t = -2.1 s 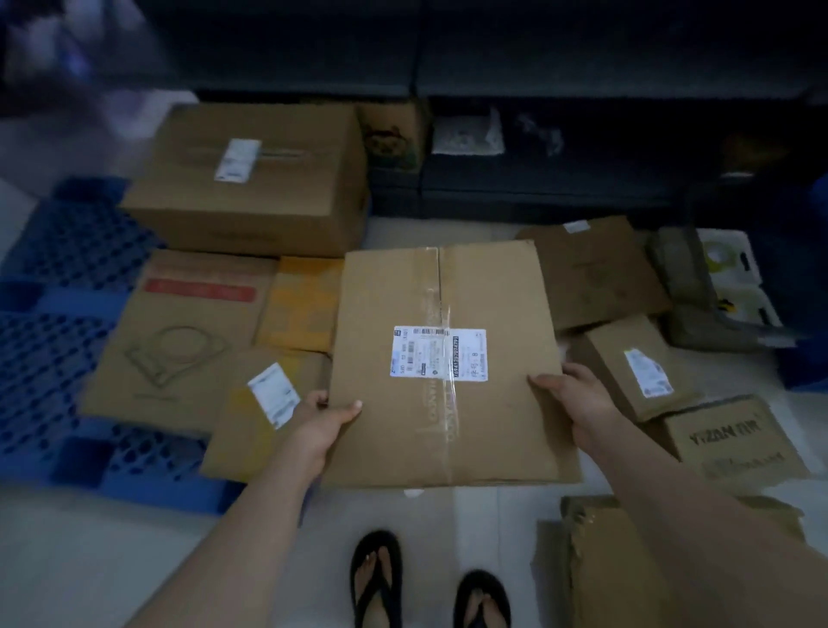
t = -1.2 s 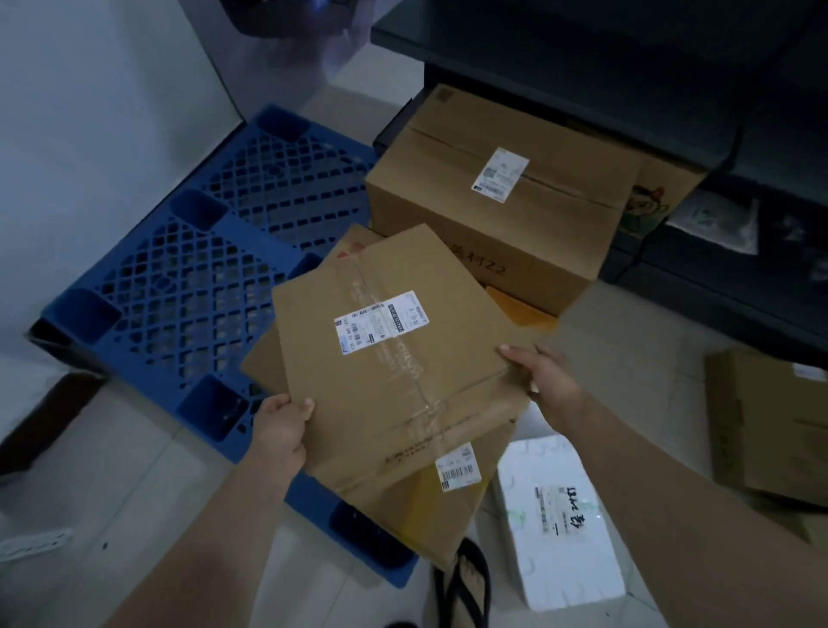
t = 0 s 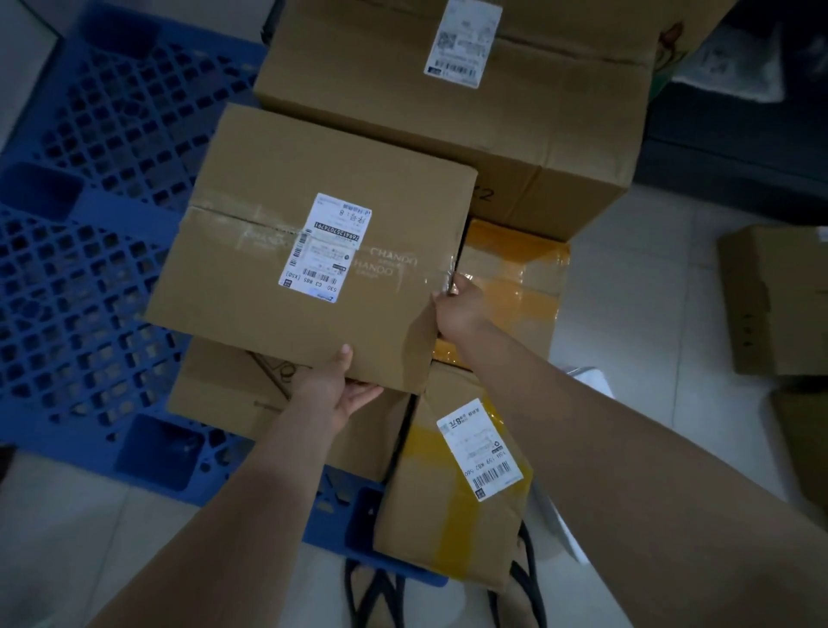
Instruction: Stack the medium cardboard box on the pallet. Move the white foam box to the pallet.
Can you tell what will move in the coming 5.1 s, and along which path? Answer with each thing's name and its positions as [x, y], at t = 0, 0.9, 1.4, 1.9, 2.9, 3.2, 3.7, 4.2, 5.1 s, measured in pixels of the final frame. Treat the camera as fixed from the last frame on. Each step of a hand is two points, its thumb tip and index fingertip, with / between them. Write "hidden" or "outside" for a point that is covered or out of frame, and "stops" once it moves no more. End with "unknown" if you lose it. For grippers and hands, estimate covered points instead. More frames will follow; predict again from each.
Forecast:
medium CHANDO cardboard box: [317, 246] [308, 230] [316, 230] [338, 239] stops
white foam box: [585, 386] [585, 386] [585, 386] [585, 386] [585, 386] [577, 460] [785, 537] outside [219, 511]
left hand: [358, 347]/[352, 351] [338, 317]/[328, 327] [343, 321]/[331, 342] outside/[762, 305] [736, 451]/[703, 444] [606, 407]/[566, 385] [692, 441]/[656, 426] [811, 575]/[689, 472] [140, 476]/[100, 419]
right hand: [433, 291]/[442, 272] [523, 381]/[527, 379] [561, 393]/[585, 362] outside outside [672, 505]/[647, 516] outside/[809, 560] outside [340, 509]/[363, 495]

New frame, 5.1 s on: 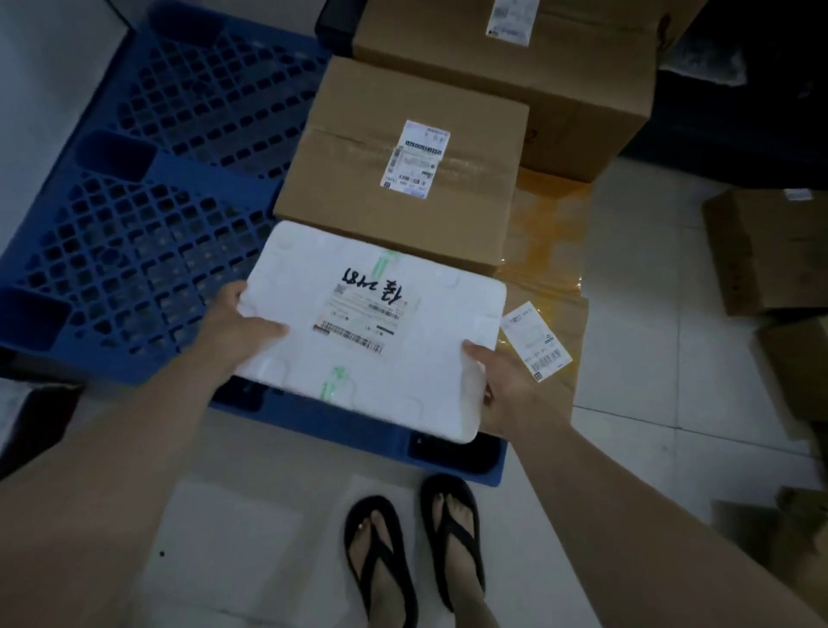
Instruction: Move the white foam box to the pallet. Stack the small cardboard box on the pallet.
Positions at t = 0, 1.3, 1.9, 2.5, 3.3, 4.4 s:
white foam box: [370, 329] [372, 319] [393, 327] stops
small cardboard box with torn label: [800, 365] [800, 365] [800, 365] [800, 365] [808, 365] [810, 236]
left hand: [287, 323]/[246, 285] [307, 318]/[263, 274] [637, 142]/[607, 119] outside outside outside/[827, 218]
right hand: [453, 342]/[461, 347] [469, 321]/[481, 331] [764, 248]/[751, 281] outside outside outside

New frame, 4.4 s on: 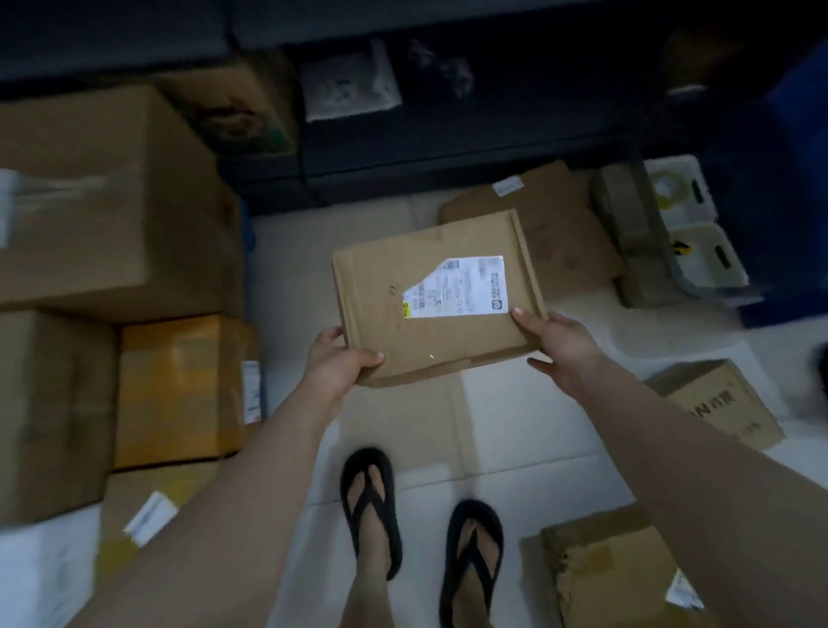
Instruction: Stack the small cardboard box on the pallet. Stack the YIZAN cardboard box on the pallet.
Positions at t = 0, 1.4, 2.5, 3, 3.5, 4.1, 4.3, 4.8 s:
small cardboard box with torn label: [437, 298] [182, 395] [135, 380] [124, 372] stops
YIZAN cardboard box: [718, 404] [718, 404] [718, 404] [718, 404] [718, 404] [725, 433] [729, 434] [698, 439]
left hand: [383, 356]/[357, 331] [79, 470]/[83, 476] [82, 431]/[61, 452] [327, 245]/[314, 238] [727, 378]/[720, 378] [686, 412]/[671, 391] [698, 419]/[684, 407] [695, 411]/[659, 371]
right hand: [512, 307]/[522, 310] [153, 348]/[187, 332] [183, 313]/[217, 300] [511, 271]/[509, 273] [821, 528]/[797, 525] [714, 456]/[726, 484] [722, 448]/[704, 468] [742, 466]/[722, 468]

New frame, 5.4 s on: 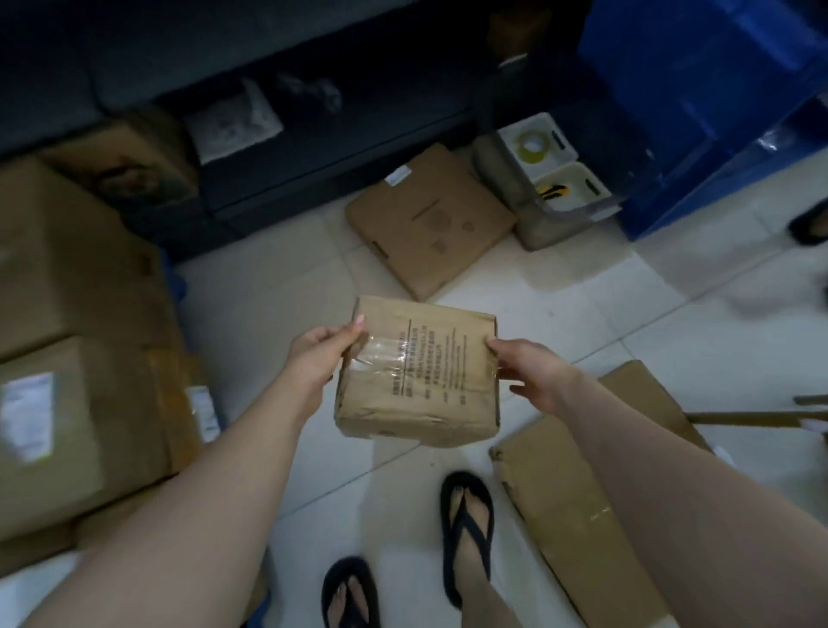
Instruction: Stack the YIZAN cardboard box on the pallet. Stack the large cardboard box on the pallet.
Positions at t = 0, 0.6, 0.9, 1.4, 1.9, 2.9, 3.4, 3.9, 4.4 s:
YIZAN cardboard box: [419, 372] outside outside outside [84, 601] [123, 590] stops
large worn cardboard box: [589, 505] [589, 505] [589, 505] [589, 505] [589, 505] [589, 505] [589, 505] [629, 527] [585, 491]
left hand: [378, 311]/[364, 332] outside outside outside outside [428, 480]/[416, 458] [557, 477]/[542, 456] [532, 476]/[522, 464] [411, 495]/[373, 469]
right hand: [484, 343]/[477, 355] [173, 604]/[164, 575] outside [102, 562]/[158, 517] [97, 586]/[130, 565] [618, 569]/[611, 560] [658, 611]/[660, 624] [647, 611]/[651, 626] [679, 589]/[696, 577]

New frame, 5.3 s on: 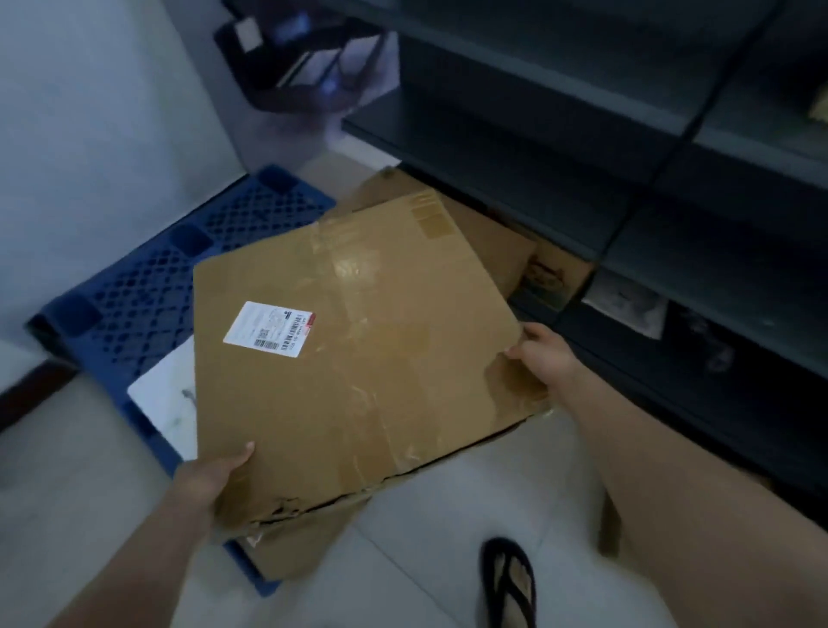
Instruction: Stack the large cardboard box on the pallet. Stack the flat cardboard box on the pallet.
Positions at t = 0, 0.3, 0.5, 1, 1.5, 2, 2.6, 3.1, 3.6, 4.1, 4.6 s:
large worn cardboard box: [362, 356] [321, 354] [311, 362] [313, 359] [312, 360] [308, 369] [299, 376] stops
flat cardboard box with recycling marks: [687, 520] [687, 520] [687, 520] [687, 520] [687, 520] [687, 520] [687, 520] [687, 520] [669, 518] [667, 525] [643, 533]
left hand: [265, 435]/[236, 454] [262, 452]/[246, 477] [265, 458]/[253, 477] [283, 473]/[244, 505] [297, 479]/[318, 474] [296, 479]/[316, 472] [538, 384]/[521, 399] [660, 488]/[637, 489] [654, 495]/[639, 489] [654, 459]/[624, 423] [609, 472]/[599, 468]
right hand: [507, 348]/[518, 325] [446, 304]/[446, 285] [423, 311]/[420, 294] [420, 323]/[429, 304] [443, 328]/[448, 346] [443, 330]/[443, 350] [686, 410]/[682, 422] [761, 594]/[757, 611] [762, 595]/[759, 610] [744, 580]/[727, 596] [714, 587]/[701, 584]

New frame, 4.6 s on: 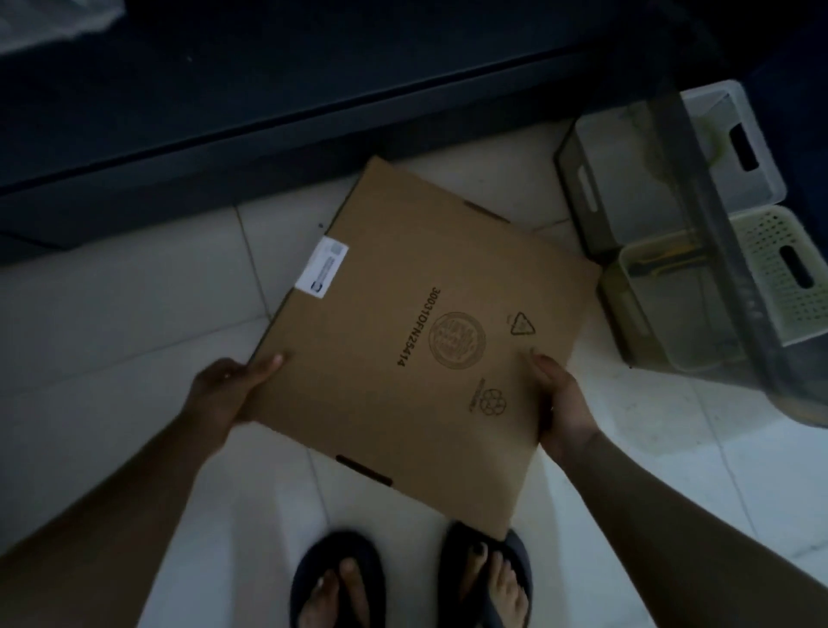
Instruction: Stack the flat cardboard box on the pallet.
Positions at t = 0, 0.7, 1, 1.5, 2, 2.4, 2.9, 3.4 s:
flat cardboard box with recycling marks: [427, 343] outside hidden hidden hidden hidden hidden hidden

